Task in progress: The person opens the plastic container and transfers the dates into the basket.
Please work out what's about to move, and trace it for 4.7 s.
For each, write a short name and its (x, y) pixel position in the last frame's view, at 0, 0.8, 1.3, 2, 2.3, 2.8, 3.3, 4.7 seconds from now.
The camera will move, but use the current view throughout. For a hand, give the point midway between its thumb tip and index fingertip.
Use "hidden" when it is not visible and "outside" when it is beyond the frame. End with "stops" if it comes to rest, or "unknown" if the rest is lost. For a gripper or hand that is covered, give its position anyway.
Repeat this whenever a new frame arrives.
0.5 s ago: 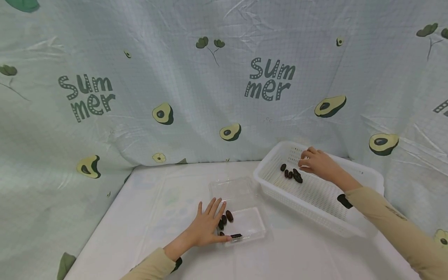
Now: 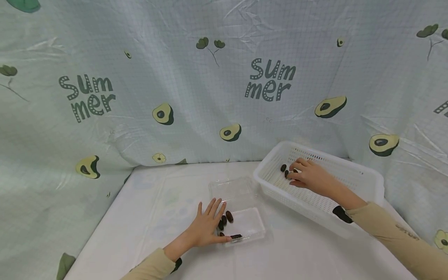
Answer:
reddish brown date: (230, 217) (230, 217) (230, 217) (229, 216) (233, 216) (236, 217) (241, 220) (288, 176)
right hand: (286, 182) (252, 211) (235, 221) (230, 221) (230, 219) (232, 221) (239, 224) (282, 179)

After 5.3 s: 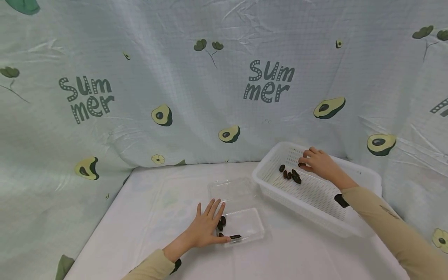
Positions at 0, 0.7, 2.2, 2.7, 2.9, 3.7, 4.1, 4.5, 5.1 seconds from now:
reddish brown date: (302, 165) (306, 167) (300, 175) stops
right hand: (298, 166) (303, 169) (300, 176) (286, 183) (281, 186) (246, 216) (237, 229) (232, 239) (233, 240)

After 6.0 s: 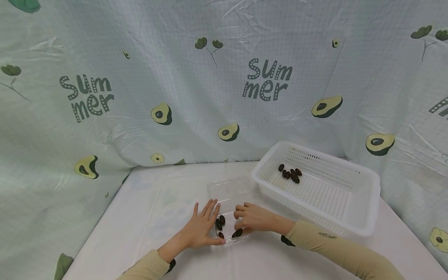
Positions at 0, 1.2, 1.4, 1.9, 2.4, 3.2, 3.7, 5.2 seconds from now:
long dark date: (237, 233) (267, 208) (277, 199) (300, 178) (306, 165) (307, 169) (314, 182) (314, 182)
right hand: (237, 233) (269, 206) (279, 199) (300, 178) (307, 166) (310, 170) (309, 171) (290, 183)

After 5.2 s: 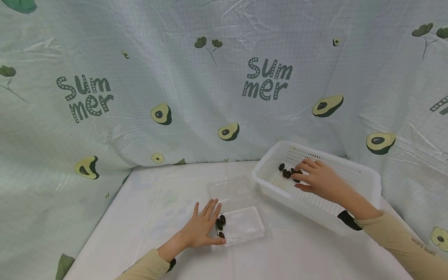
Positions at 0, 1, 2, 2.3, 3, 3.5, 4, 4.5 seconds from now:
dark brown date: (223, 219) (223, 219) (222, 219) (224, 219) (228, 219) (236, 218) (249, 214) (272, 201)
right hand: (291, 182) (239, 216) (221, 223) (222, 223) (225, 221) (232, 221) (246, 217) (268, 202)

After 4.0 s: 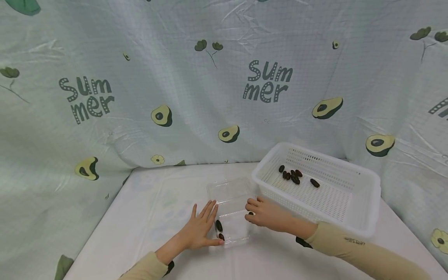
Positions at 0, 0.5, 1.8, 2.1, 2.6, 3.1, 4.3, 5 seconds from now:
dark brown date: (251, 215) (273, 201) hidden hidden hidden (304, 181) stops
right hand: (248, 219) (269, 203) (298, 169) (297, 167) (303, 169) (304, 168) (271, 185) (241, 217)

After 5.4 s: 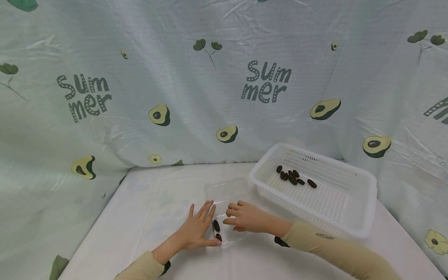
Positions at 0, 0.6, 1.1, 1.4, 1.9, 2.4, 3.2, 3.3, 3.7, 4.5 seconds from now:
small brown date: (218, 237) (218, 237) (220, 237) (219, 237) (223, 236) (234, 229) (268, 202) (271, 199) (288, 185) (311, 166)
right hand: (226, 227) (218, 237) (218, 238) (216, 239) (220, 237) (232, 227) (267, 201) (270, 198) (287, 184) (308, 166)

